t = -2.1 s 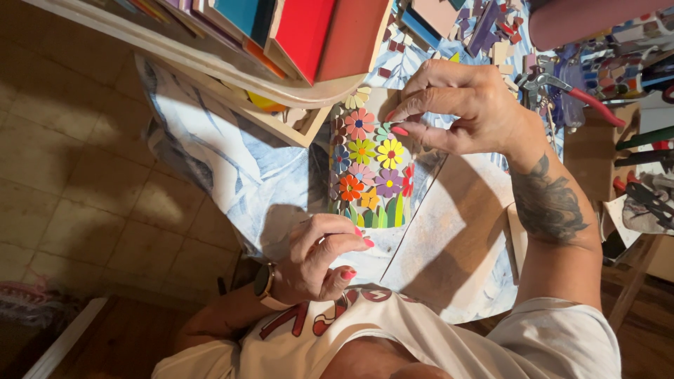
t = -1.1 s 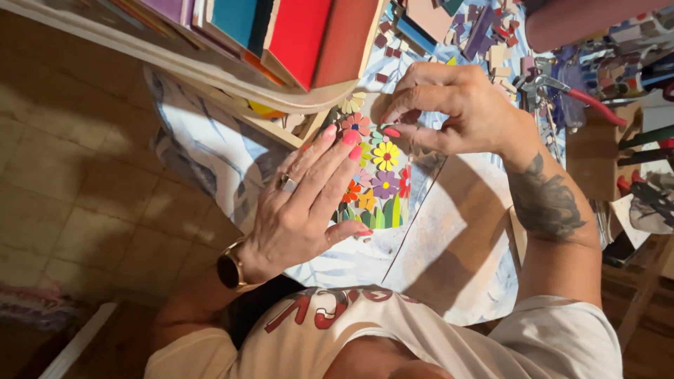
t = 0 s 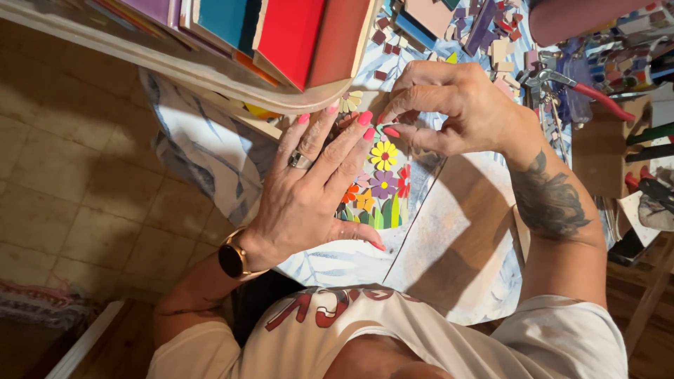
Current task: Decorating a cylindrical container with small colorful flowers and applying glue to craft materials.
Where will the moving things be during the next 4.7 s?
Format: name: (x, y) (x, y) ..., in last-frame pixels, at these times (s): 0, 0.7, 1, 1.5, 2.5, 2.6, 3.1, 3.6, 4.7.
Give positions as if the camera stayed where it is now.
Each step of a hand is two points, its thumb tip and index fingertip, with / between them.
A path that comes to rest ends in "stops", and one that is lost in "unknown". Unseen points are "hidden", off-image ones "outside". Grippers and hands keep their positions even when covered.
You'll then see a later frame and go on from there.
small mint-green petal tile: (379, 128) (379, 130) (378, 130) (378, 130) hidden hidden hidden (373, 246) (423, 291)
left hand: (386, 250)/(369, 137) (385, 250)/(370, 134) (386, 249)/(371, 132) (385, 247)/(370, 134) (348, 228)/(330, 197) (307, 218)/(310, 217) (324, 256)/(305, 275) (317, 278)/(322, 296) (422, 305)/(435, 296)
right hand: (392, 128)/(383, 119) (399, 129)/(390, 128) (399, 128)/(387, 127) (396, 132)/(385, 126) (489, 153)/(486, 153) (476, 190)/(473, 191) (424, 253)/(427, 250) (386, 249)/(387, 244) (425, 283)/(418, 282)

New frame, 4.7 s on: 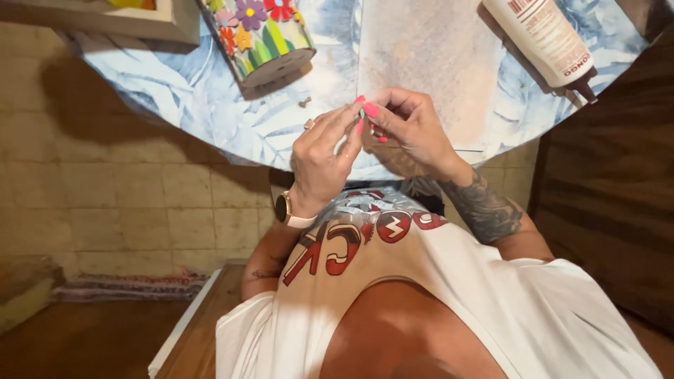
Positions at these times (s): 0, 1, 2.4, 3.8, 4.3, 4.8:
small mint-green petal tile: (362, 113) (387, 124) (401, 148) hidden hidden hidden
left hand: (359, 123)/(362, 104) (385, 133)/(394, 114) (397, 152)/(398, 133) (390, 201)/(380, 151) (394, 205)/(383, 148) (393, 199)/(381, 149)
right hand: (367, 106)/(367, 113) (390, 116)/(388, 143) (406, 142)/(412, 152) (351, 100)/(371, 105) (383, 128)/(394, 122) (409, 141)/(425, 154)

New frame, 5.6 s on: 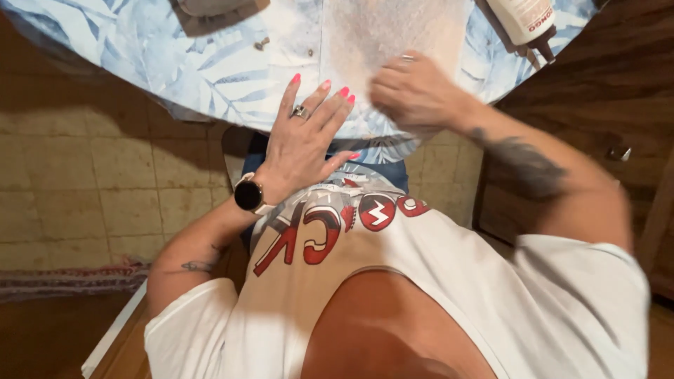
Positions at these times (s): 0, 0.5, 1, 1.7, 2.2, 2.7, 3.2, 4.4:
left hand: (358, 156)/(350, 100) (373, 110)/(380, 80) (373, 103)/(381, 76) (366, 104)/(369, 81) (361, 104)/(367, 87) (360, 101)/(368, 88) (362, 102)/(372, 85) (371, 119)/(373, 85)
right hand: (372, 103)/(381, 101) (379, 89)/(371, 109) (387, 87)/(375, 106) (375, 93)/(371, 106) (377, 90)/(374, 101) (370, 89)/(367, 105) (370, 87)/(369, 112) (402, 88)/(410, 99)

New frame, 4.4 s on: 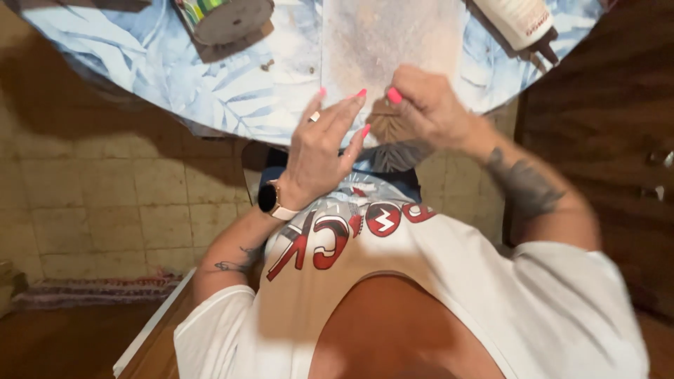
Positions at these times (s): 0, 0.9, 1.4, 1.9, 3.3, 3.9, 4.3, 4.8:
small mint-green petal tile: hidden (378, 105) (376, 101) (372, 103) hidden hidden hidden (384, 122)
left hand: (366, 128)/(364, 95) (373, 115)/(373, 90) (371, 113)/(372, 91) (369, 112)/(372, 94) (356, 160)/(328, 111) (347, 137)/(347, 116) (381, 137)/(384, 128) (383, 124)/(388, 128)
right hand: (391, 96)/(403, 107) (386, 101)/(386, 108) (379, 91)/(382, 109) (376, 95)/(380, 116) (353, 111)/(363, 108) (388, 103)/(405, 113) (389, 109)/(395, 121) (389, 123)/(395, 123)

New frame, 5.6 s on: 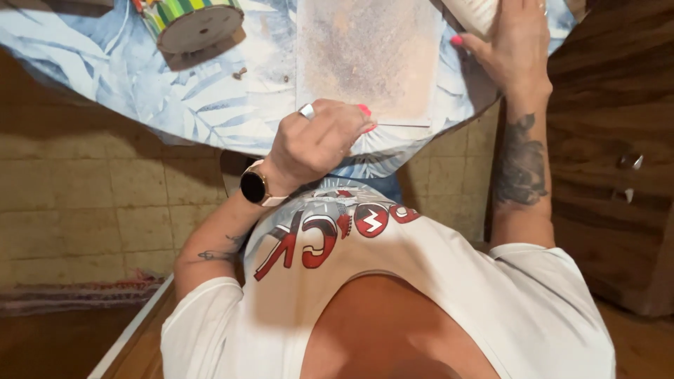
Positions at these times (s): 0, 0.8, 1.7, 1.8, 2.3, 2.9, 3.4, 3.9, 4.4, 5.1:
small mint-green petal tile: hidden (380, 123) (378, 125) (379, 125) (385, 128) (335, 87) (327, 72) (327, 65) outside outside
white glue bottle with brown nozzle: (476, 13) (582, 89) (580, 91) (582, 92) (575, 57) (465, 8) (465, 8) (465, 8) (465, 8) hidden
left hand: (372, 125)/(361, 119) (366, 117)/(364, 123) (365, 114)/(356, 133) (369, 116)/(359, 130) (383, 133)/(372, 130) (325, 87)/(329, 95) (314, 73)/(335, 79) (280, 74)/(335, 73) (173, 92)/(209, 56) (127, 39)/(189, 57)
right hand: (459, 39)/outside (565, 133)/(592, 49) (532, 132)/(547, 61) (534, 135)/(547, 60) (490, 103)/(530, 32) (357, 89)/(351, 64) (337, 74)/(330, 65) (334, 69)/(330, 55) outside outside

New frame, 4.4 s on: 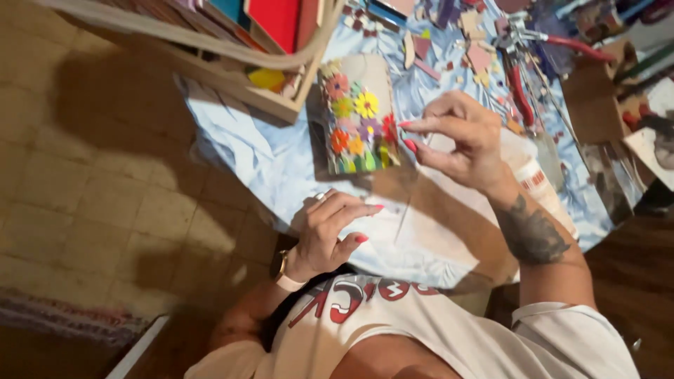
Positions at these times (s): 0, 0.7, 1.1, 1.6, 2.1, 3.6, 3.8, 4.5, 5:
small mint-green petal tile: (401, 134) (367, 79) (365, 79) (375, 77) (369, 84) stops
left hand: (366, 241)/(382, 208) (341, 189)/(361, 201) (343, 189)/(361, 201) (347, 189)/(362, 200) (345, 193)/(363, 202) stops
right hand: (410, 140)/(409, 127) (374, 87)/(370, 66) (374, 89)/(368, 67) (384, 80)/(380, 69) (379, 84)/(371, 74) (372, 79)/(370, 69) (373, 78)/(372, 66) (371, 75)/(373, 68) (370, 82)/(372, 69)

